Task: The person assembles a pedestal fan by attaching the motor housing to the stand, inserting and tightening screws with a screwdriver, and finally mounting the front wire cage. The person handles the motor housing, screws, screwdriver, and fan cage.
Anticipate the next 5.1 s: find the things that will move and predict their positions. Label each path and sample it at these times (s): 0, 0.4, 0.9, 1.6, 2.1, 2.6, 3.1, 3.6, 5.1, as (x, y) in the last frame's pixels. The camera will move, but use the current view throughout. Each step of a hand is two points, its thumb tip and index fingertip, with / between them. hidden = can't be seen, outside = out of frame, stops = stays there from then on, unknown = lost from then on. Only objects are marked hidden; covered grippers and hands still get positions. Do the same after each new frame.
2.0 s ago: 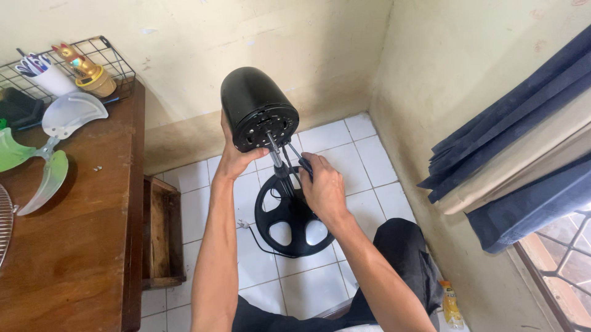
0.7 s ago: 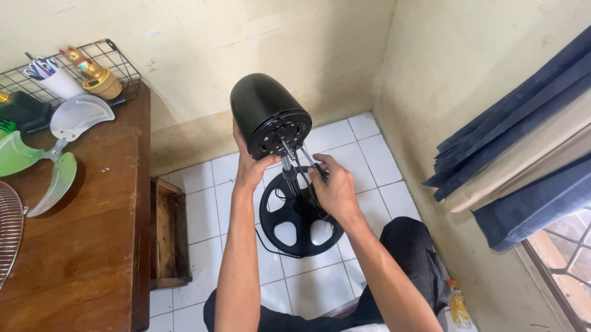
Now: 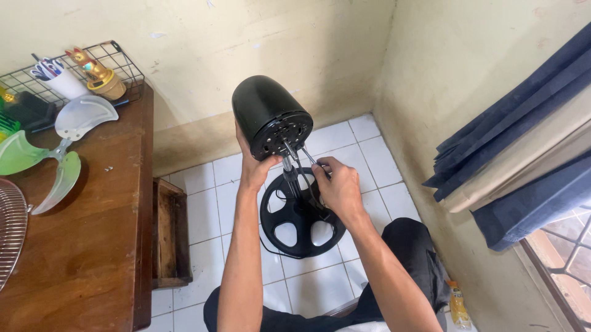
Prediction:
black-handled screwdriver: (317, 164) (324, 170) (318, 198) (251, 209) (150, 203) (120, 189) (118, 189) (117, 188) (113, 176)
left hand: (280, 160)/(241, 113) (278, 164)/(241, 137) (318, 219)/(311, 202) (261, 228)/(252, 210) (167, 217)/(154, 204) (126, 206)/(109, 199) (131, 207)/(118, 192) (130, 206)/(118, 191) (86, 229)/(76, 224)
right hand: (316, 166)/(321, 159) (324, 174)/(325, 163) (321, 208)/(318, 195) (266, 225)/(261, 211) (170, 227)/(160, 203) (141, 198)/(138, 187) (134, 195)/(138, 188) (136, 194)/(136, 188) (103, 215)/(98, 210)

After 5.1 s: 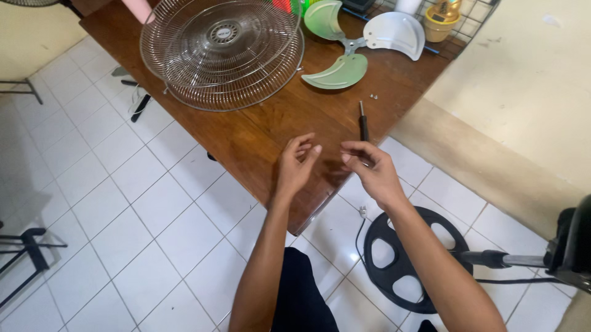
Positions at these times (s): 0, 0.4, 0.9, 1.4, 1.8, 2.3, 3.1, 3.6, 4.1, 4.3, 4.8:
wire fan cage with open center ring: (223, 39) (223, 39) (223, 39) (223, 39) (228, 33) (229, 29) (237, 15) (322, 32) (492, 70) (583, 82) outside
left hand: (319, 148)/(314, 134) (243, 128)/(238, 121) (215, 101)/(203, 107) (214, 90)/(198, 104) (218, 100)/(208, 106) (221, 99)/(214, 101) (234, 121)/(217, 109) (281, 158)/(266, 125) (366, 192)/(356, 147) (402, 204)/(394, 153) (452, 256)/(443, 190)
right hand: (346, 157)/(343, 146) (311, 142)/(304, 131) (282, 104)/(288, 96) (280, 81)/(307, 84) (280, 89)/(295, 88) (272, 91)/(286, 85) (297, 119)/(312, 103) (374, 149)/(386, 135) (556, 216)/(562, 195) outside outside

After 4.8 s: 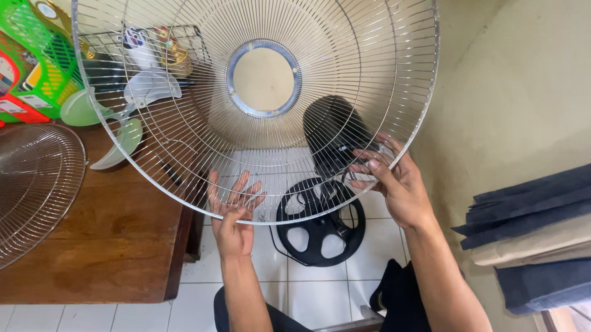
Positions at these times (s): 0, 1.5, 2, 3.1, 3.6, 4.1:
wire fan cage with open center ring: (264, 79) (318, 168) (346, 168) (344, 191) (340, 183) (344, 170)
left hand: (241, 210)/(212, 171) (276, 249)/(255, 217) (227, 194)/(227, 166) (275, 262)/(270, 241) (253, 246)/(256, 226) (254, 226)/(259, 209)
right hand: (375, 160)/(378, 134) (408, 238)/(412, 209) (445, 206)/(447, 181) (407, 245)/(404, 231) (410, 240)/(414, 217) (429, 219)/(430, 200)

